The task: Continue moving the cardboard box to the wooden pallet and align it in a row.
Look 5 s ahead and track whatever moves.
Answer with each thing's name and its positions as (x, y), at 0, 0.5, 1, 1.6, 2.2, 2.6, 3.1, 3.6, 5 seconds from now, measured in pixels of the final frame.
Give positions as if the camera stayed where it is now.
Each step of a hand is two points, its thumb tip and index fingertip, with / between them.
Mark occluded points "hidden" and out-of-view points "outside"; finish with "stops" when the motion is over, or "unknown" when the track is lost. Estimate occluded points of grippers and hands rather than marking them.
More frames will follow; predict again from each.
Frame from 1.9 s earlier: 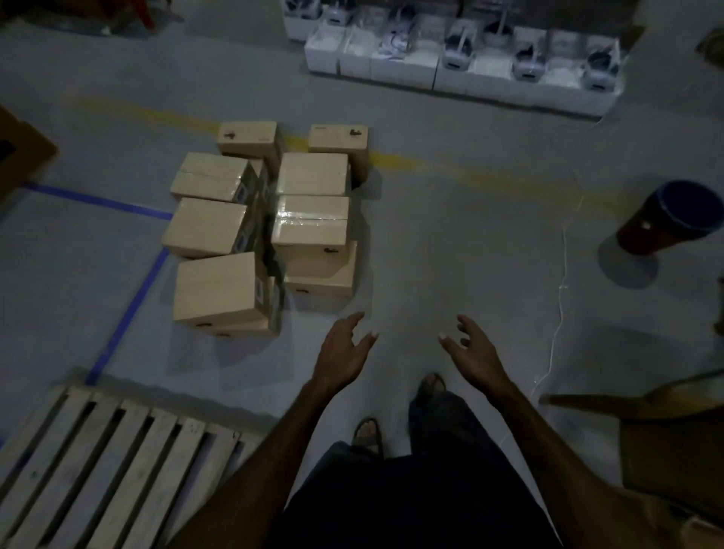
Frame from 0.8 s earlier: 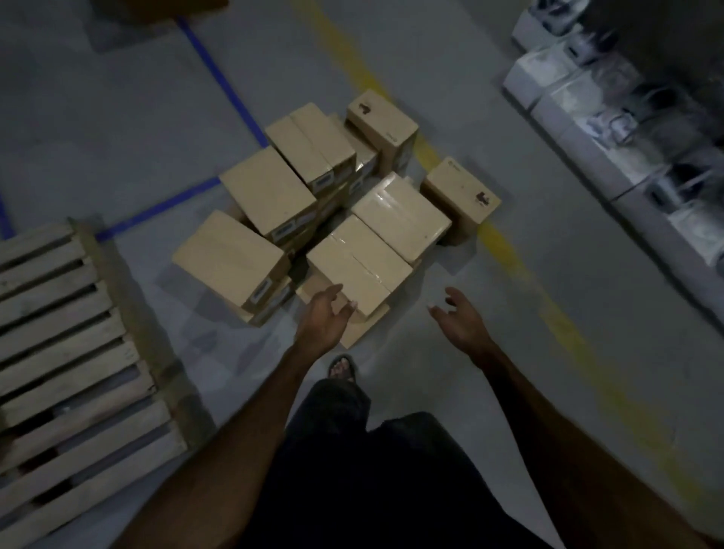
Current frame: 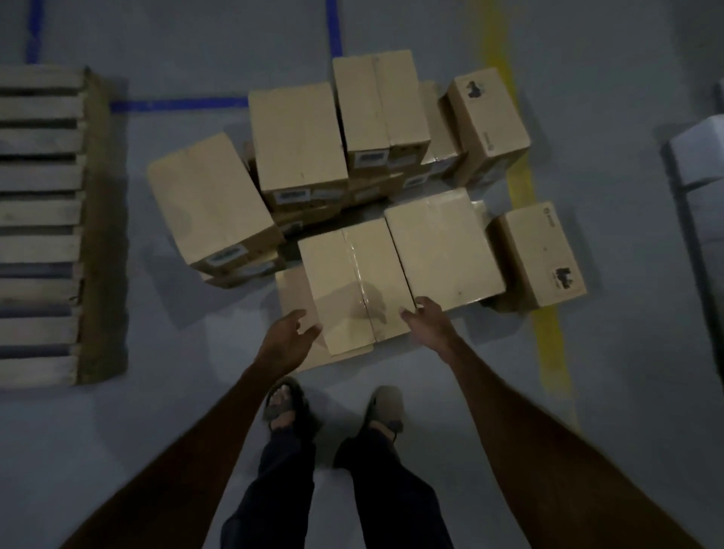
taped cardboard box: (358, 285) (359, 286) (345, 288) (343, 281) (240, 261) outside outside outside outside
left hand: (318, 322)/(302, 311) (331, 313)/(316, 304) (317, 305)/(311, 300) (302, 278)/(301, 279) (30, 330)/(102, 311) outside unknown
right hand: (397, 307)/(415, 299) (397, 310)/(406, 308) (375, 304)/(385, 308) (373, 268)/(379, 270) (328, 198)/(332, 212) outside outside outside outside

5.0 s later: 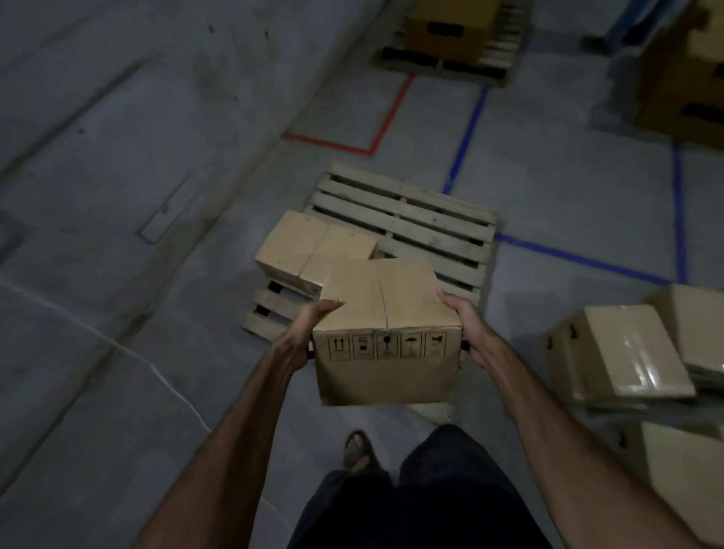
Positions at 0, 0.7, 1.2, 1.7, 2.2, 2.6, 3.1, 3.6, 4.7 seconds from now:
taped cardboard box: (386, 328) (422, 275) (412, 265) (402, 279) (401, 288) (398, 289) (390, 288) stops
left hand: (340, 301)/(346, 310) (386, 275)/(386, 259) (380, 270)/(382, 251) (377, 286)/(377, 269) (378, 290)/(380, 277) (374, 291)/(374, 280) (380, 313)/(385, 290) (374, 312)/(382, 289) (383, 259)/(378, 246)
right hand: (438, 290)/(423, 307) (458, 263)/(451, 272) (432, 261)/(436, 269) (416, 280)/(423, 285) (417, 291)/(422, 292) (413, 294)/(420, 292) (405, 297)/(412, 292) (403, 296)/(409, 291) (383, 305)/(408, 295)

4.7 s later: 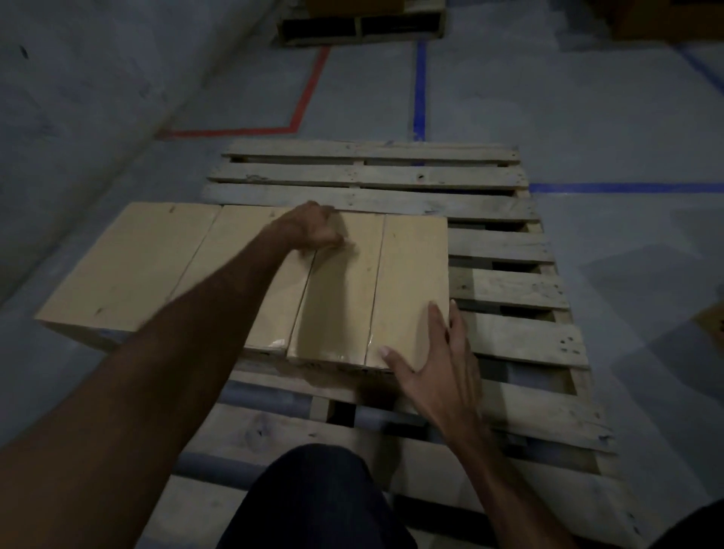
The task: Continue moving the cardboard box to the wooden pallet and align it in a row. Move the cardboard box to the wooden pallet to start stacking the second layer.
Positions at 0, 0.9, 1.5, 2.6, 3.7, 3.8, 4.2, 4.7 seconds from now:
left hand: (348, 241)/(330, 221) (350, 240)/(327, 216) (373, 242)/(350, 208) unknown
right hand: (382, 347)/(437, 303) (369, 363)/(434, 304) (423, 311)/(450, 290) unknown

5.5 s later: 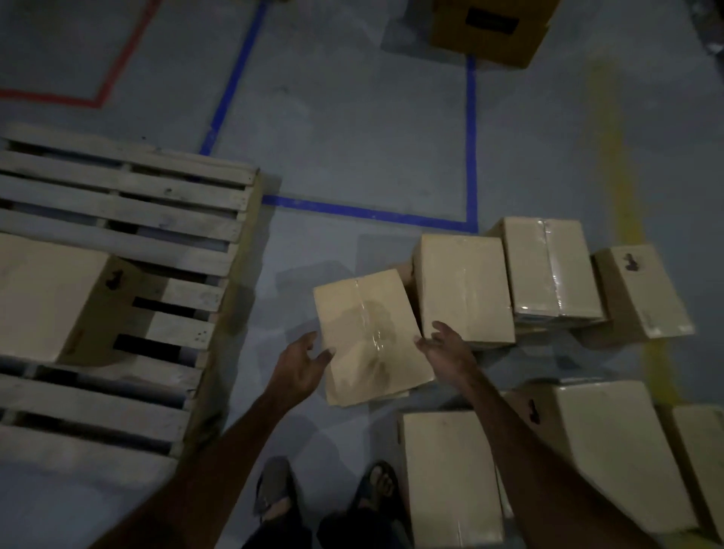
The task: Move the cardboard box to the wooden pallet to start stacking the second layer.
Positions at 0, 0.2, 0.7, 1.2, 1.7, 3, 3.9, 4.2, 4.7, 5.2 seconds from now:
cardboard box with barcode label: (373, 335) (373, 335) (375, 337) (355, 318) (184, 274) outside outside outside outside (69, 343)
left hand: (333, 345)/(311, 333) (333, 339)/(314, 330) (344, 341)/(334, 338) (305, 320)/(303, 315) outside/(36, 281) outside outside outside outside (40, 353)/(51, 321)
right hand: (412, 337)/(432, 324) (397, 326)/(412, 316) (392, 325)/(404, 316) (393, 298)/(389, 291) (287, 250)/(293, 219) outside outside outside outside/(14, 310) (119, 345)/(119, 337)

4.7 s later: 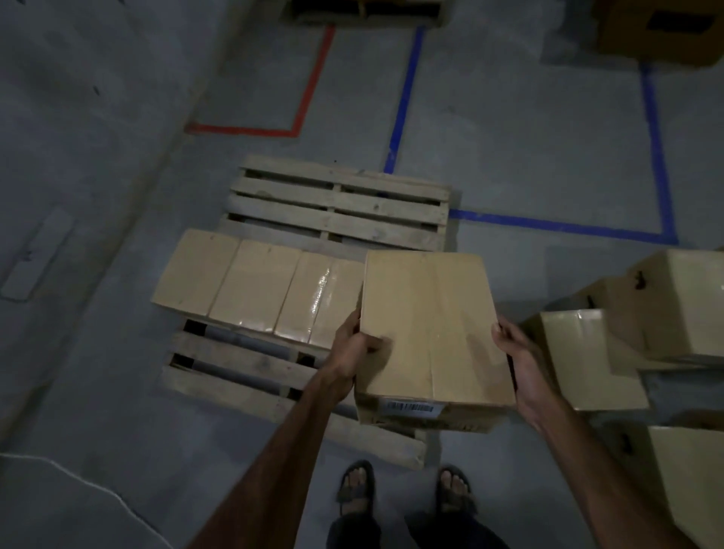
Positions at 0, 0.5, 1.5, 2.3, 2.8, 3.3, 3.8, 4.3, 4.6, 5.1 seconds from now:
cardboard box with barcode label: (432, 337) (418, 338) (403, 313) (390, 313) stops
left hand: (384, 345)/(381, 312) (379, 344)/(377, 319) (385, 334)/(384, 314) (378, 342)/(378, 318) (380, 347)/(379, 318) (383, 351)/(387, 332) (397, 371)/(400, 355) (369, 397)/(363, 362) (393, 544)/(376, 472) outside/(509, 542)
right hand: (493, 326)/(483, 314) (453, 343)/(449, 336) (430, 330)/(434, 318) (417, 335)/(422, 322) (420, 333)/(426, 321) (431, 328)/(434, 321) (425, 344)/(428, 338) (432, 395)/(443, 367) (567, 537)/(581, 480) outside

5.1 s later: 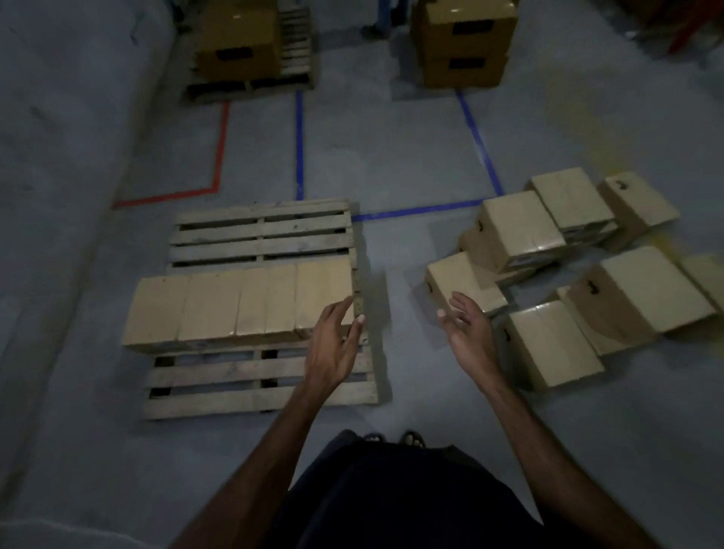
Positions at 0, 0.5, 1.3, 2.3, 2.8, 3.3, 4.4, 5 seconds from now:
cardboard box with two white labels: (464, 285) (464, 285) (464, 285) (464, 285) (464, 285) (456, 291) (460, 206) (444, 195)
left hand: (360, 315)/(352, 296) (429, 331)/(424, 310) (522, 286)/(509, 268) (468, 238)/(454, 238) (454, 283)/(443, 285) (450, 286)/(444, 293) (434, 160)/(442, 172) (415, 144)/(421, 165)
right hand: (439, 312)/(451, 294) (495, 356)/(512, 347) (590, 300)/(596, 292) (524, 240)/(529, 242) (495, 282)/(497, 288) (482, 276)/(482, 284) (530, 131)/(507, 159) (497, 107)/(476, 146)

